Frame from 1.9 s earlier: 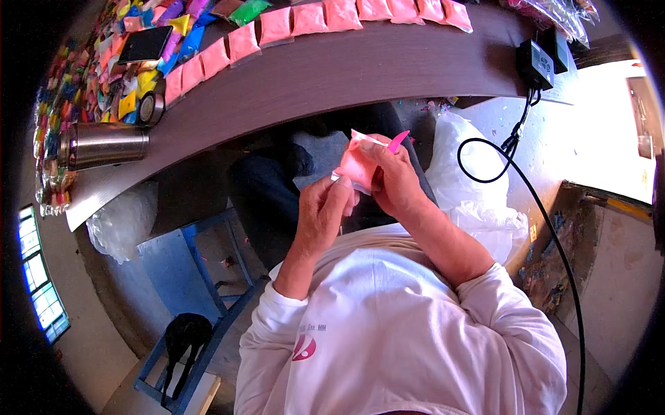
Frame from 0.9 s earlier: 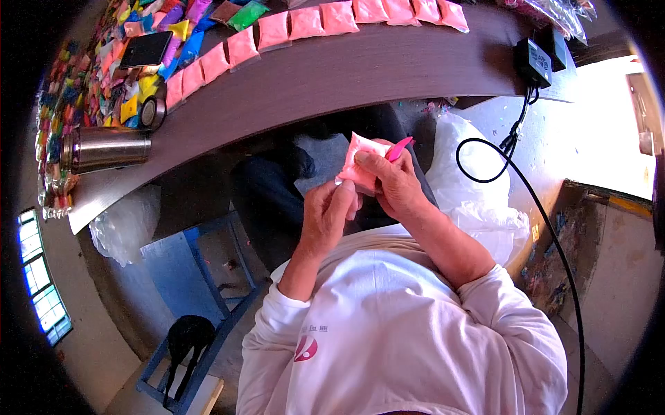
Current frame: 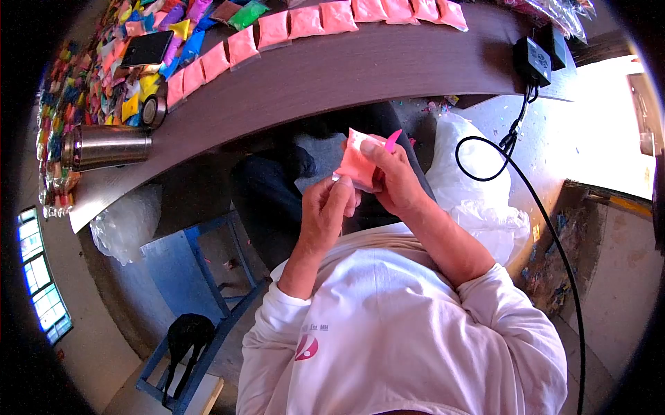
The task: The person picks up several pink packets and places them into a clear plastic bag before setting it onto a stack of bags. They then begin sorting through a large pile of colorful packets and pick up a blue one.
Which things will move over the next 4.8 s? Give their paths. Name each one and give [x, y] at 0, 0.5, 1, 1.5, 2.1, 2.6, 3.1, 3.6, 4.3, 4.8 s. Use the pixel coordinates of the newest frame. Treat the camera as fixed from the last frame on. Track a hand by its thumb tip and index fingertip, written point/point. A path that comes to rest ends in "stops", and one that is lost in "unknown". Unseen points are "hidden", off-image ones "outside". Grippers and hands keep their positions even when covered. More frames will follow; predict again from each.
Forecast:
small magenta tool: [393, 140] [392, 155] [393, 160] [394, 148] [395, 144] [391, 140] [396, 143] [393, 140] [392, 148] [403, 141]
left hand: [348, 176]/[347, 203] [340, 173]/[344, 203] [341, 176]/[347, 204] [352, 177]/[357, 205] [352, 178]/[355, 210] [350, 177]/[352, 208] [351, 175]/[352, 206] [356, 177]/[353, 210] [348, 173]/[348, 204] [337, 165]/[342, 202]
right hand: [368, 141]/[354, 150] [363, 163]/[358, 172] [358, 166]/[351, 175] [361, 158]/[352, 153] [362, 143]/[356, 146] [369, 138]/[353, 156] [369, 139]/[353, 160] [361, 140]/[346, 153] [364, 150]/[352, 168] [375, 150]/[346, 140]

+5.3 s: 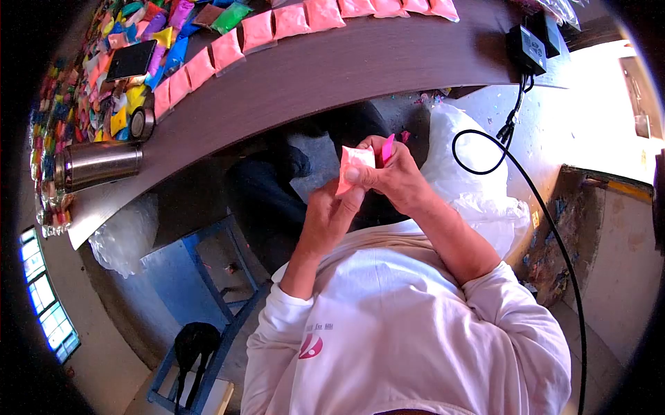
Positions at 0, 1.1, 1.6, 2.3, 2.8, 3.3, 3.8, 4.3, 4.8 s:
pink packet: [354, 169] [355, 168] [363, 169] [370, 169] [363, 168] [355, 173] [364, 164] stops
small magenta tool: [388, 148] [388, 159] [395, 148] [401, 146] [402, 152] [395, 150] [402, 153] stops
left hand: [358, 182]/[364, 185] [344, 180]/[355, 212] [351, 176]/[356, 213] [330, 176]/[354, 202] [342, 176]/[356, 202] [327, 170]/[358, 194] [352, 173]/[358, 192] [361, 177]/[364, 195] [365, 173]/[366, 198]
right hand: [350, 166]/[353, 156] [360, 169]/[353, 179] [366, 154]/[349, 167] [382, 171]/[362, 162] [373, 164]/[361, 161] [374, 171]/[344, 155] [367, 161]/[360, 154] [375, 154]/[365, 160] [380, 147]/[370, 163]

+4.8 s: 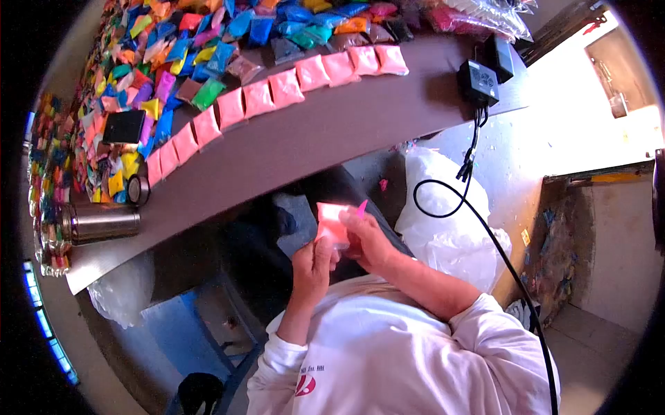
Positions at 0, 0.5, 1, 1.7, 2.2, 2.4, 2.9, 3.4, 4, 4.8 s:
pink packet: [334, 224] [327, 218] [403, 74] [420, 57] [412, 55] stops
small magenta tool: [362, 209] [358, 214] [421, 93] [441, 62] [433, 54] [408, 56] [361, 63] [310, 76] [251, 100] [201, 136]
left hand: [330, 234]/[336, 254] [319, 233]/[330, 253] [261, 203]/[276, 233] [230, 150]/[230, 170] [233, 148]/[230, 170] [233, 150]/[230, 171] [234, 151]/[230, 171] [234, 154]/[231, 170] [234, 153]/[232, 166] [239, 156]/[233, 159]
right hand: [342, 210]/[336, 224] [328, 216]/[326, 222] [401, 76]/[403, 78] [432, 48]/[436, 51] [411, 42]/[424, 43] [388, 48]/[404, 46] [344, 59]/[353, 47] [290, 73]/[300, 62] [231, 99]/[234, 87] [190, 141]/[195, 130]

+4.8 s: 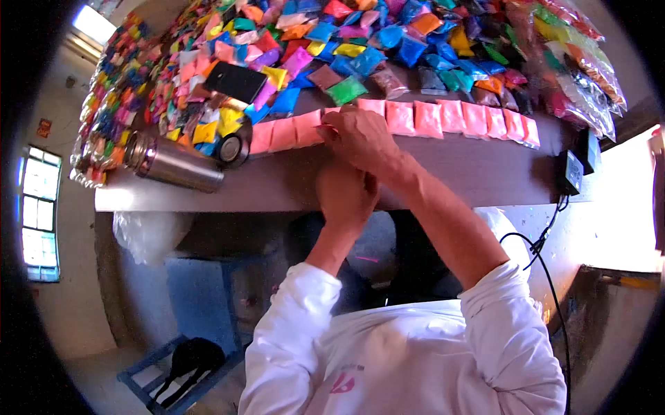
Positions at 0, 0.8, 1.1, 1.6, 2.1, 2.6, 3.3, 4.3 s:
small magenta tool: [324, 127] [422, 91] stops
left hand: [374, 167]/[366, 166] [370, 161]/[360, 176] [375, 163]/[359, 179] [370, 162]/[354, 175] [365, 161]/[350, 174] [365, 160]/[352, 172] [361, 160]/[344, 163] [360, 159]/[344, 163]
right hand: [325, 130]/[332, 121] [457, 224]/[459, 224] [468, 317]/[472, 322] [473, 335]/[479, 330] [482, 331]/[485, 330] [506, 327]/[500, 331] [528, 322]/[521, 326] [487, 331]/[492, 326]

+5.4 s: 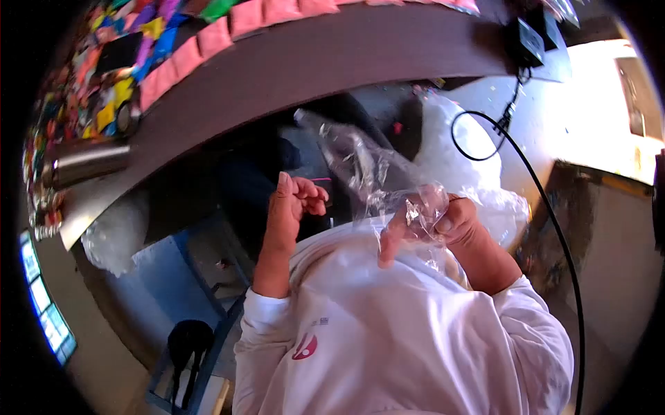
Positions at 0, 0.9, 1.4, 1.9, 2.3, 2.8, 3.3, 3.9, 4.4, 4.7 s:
clear plastic bag: [376, 182] [328, 175] [329, 185] [325, 173] [301, 166] [284, 137] [275, 98] [303, 28] [290, 30] [288, 29]
left hand: [276, 170]/[311, 189] [252, 175]/[271, 201] [226, 186]/[237, 208] [215, 189]/[231, 205] [201, 190]/[220, 188] [182, 185]/[206, 174] [179, 145]/[206, 154] [203, 63]/[225, 77] [190, 74]/[218, 80] [185, 74]/[219, 81]
right hand: [445, 230]/[404, 230] [389, 158]/[373, 150] [427, 160]/[408, 115] [411, 110]/[401, 117] [400, 99]/[398, 118] [404, 91]/[406, 109] [396, 63]/[394, 75] [295, 34]/[297, 18] [262, 91]/[251, 64] [236, 114]/[244, 90]

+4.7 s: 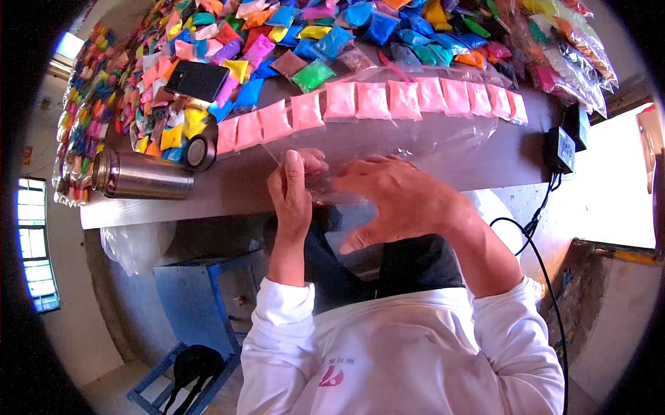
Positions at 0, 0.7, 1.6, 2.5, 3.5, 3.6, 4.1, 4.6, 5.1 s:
pink packet: [516, 108] [516, 108] [516, 108] [516, 108] [516, 108] [516, 108] [515, 104] [515, 101] [502, 103]
clear plastic bag: [389, 137] [393, 131] [403, 134] [393, 121] [408, 133] [403, 133] [391, 136] stops
left hand: [291, 150]/[316, 163] [311, 154]/[320, 154] [314, 155]/[324, 157] [322, 173]/[317, 166] [314, 170]/[321, 163] [311, 168]/[320, 164] stops
right hand: [346, 214]/[351, 190] [337, 164]/[343, 168] [366, 178]/[364, 169] [336, 165]/[347, 161] [356, 165]/[362, 159] [395, 142]/[396, 141] [509, 117]/[522, 100] [516, 114]/[523, 103] [507, 114]/[514, 101]

